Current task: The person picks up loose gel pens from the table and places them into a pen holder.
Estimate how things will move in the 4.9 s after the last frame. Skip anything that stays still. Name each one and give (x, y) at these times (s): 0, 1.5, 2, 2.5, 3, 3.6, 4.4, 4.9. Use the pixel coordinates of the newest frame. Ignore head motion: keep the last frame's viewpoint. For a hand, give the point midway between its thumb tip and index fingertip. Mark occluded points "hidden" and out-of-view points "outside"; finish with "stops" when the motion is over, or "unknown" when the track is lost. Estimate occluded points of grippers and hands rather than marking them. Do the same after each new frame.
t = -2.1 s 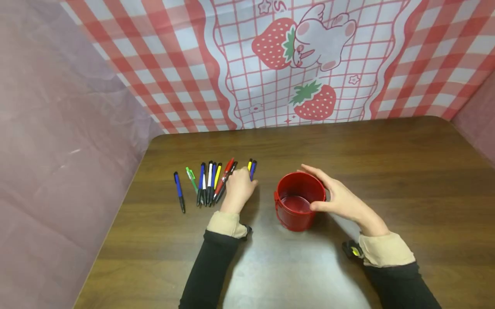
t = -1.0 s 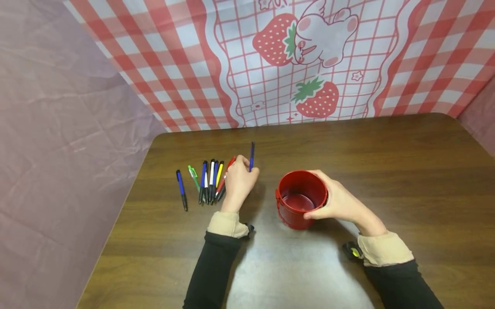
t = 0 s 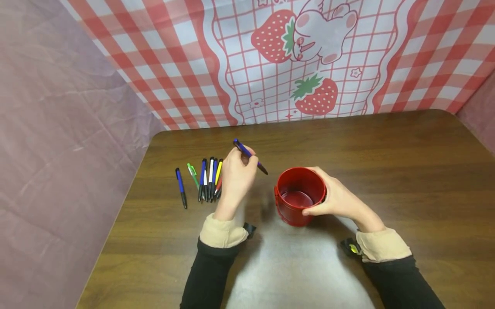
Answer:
blue pen with black grip: (251, 156) (276, 167) (281, 177) (281, 180) (284, 183) (286, 184) (284, 184) (309, 187)
left hand: (257, 155) (279, 161) (284, 167) (286, 170) (286, 175) (290, 175) (287, 171) (276, 164)

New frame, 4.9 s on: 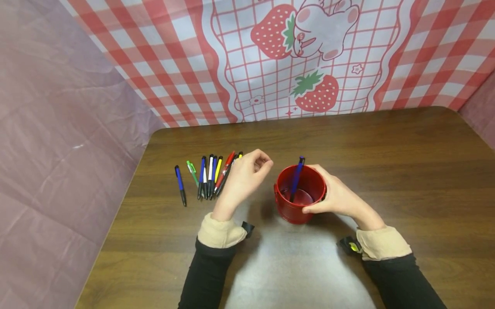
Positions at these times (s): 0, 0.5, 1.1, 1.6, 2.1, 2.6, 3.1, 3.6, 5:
yellow pen with black grip: (240, 156) (240, 156) (240, 156) (244, 160) (244, 159) (244, 154) (246, 154) (249, 152) (289, 169)
left hand: (276, 162) (256, 160) (243, 160) (242, 164) (244, 163) (248, 157) (251, 154) (254, 154) (295, 168)

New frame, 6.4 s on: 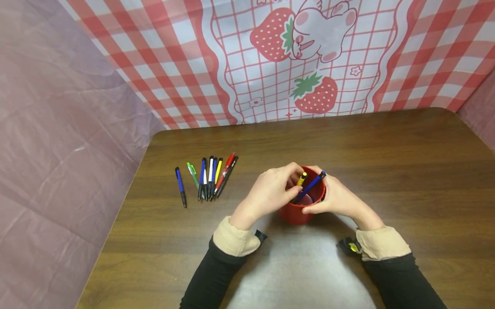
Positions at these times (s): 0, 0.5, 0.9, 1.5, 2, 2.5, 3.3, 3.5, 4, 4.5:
black gel pen: (227, 177) (227, 177) (227, 177) (227, 177) (227, 177) (236, 166) (240, 167) (242, 162) (245, 152) (255, 150)
left hand: (305, 181) (306, 178) (305, 176) (251, 155) (234, 170) (236, 174) (238, 175) (240, 170) (246, 160) (258, 156)

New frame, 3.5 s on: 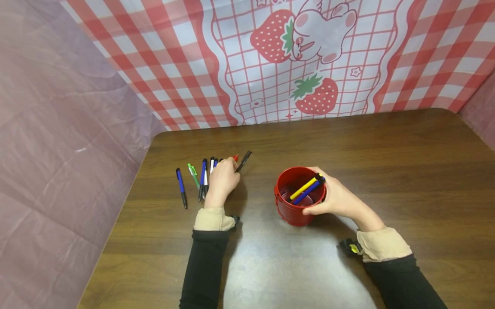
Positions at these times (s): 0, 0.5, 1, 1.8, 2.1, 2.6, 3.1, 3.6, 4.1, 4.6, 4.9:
black gel pen: (242, 163) (245, 153) (255, 151) (286, 163) (295, 164) (301, 168) (303, 175) (305, 182) stops
left hand: (240, 170) (247, 161) (258, 157) (291, 164) (299, 168) (300, 175) (302, 180) (301, 175) (265, 153) (240, 162) (233, 170)

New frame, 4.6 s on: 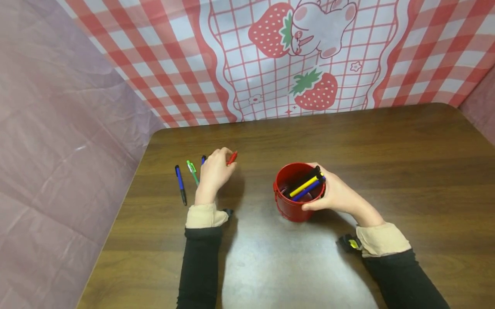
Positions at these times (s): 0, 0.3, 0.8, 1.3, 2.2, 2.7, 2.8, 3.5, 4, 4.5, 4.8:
red gel pen: (232, 159) (232, 159) (229, 164) (231, 162) (231, 156) (254, 181) (254, 181) (264, 175) (263, 171) (260, 148) (257, 147)
left hand: (238, 158) (232, 167) (230, 172) (228, 172) (230, 164) (240, 166) (246, 167) (263, 178) (260, 175) (261, 157) (263, 152)

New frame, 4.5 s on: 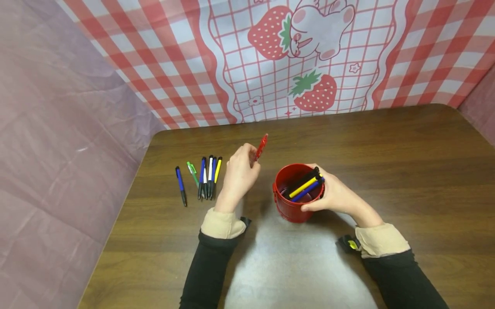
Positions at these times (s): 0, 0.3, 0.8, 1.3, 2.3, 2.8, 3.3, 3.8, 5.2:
red gel pen: (260, 149) (257, 149) (278, 152) (304, 170) (308, 187) stops
left hand: (261, 158) (262, 153) (285, 157) (302, 177) (303, 177) (268, 153) (238, 152) (224, 162) (216, 172)

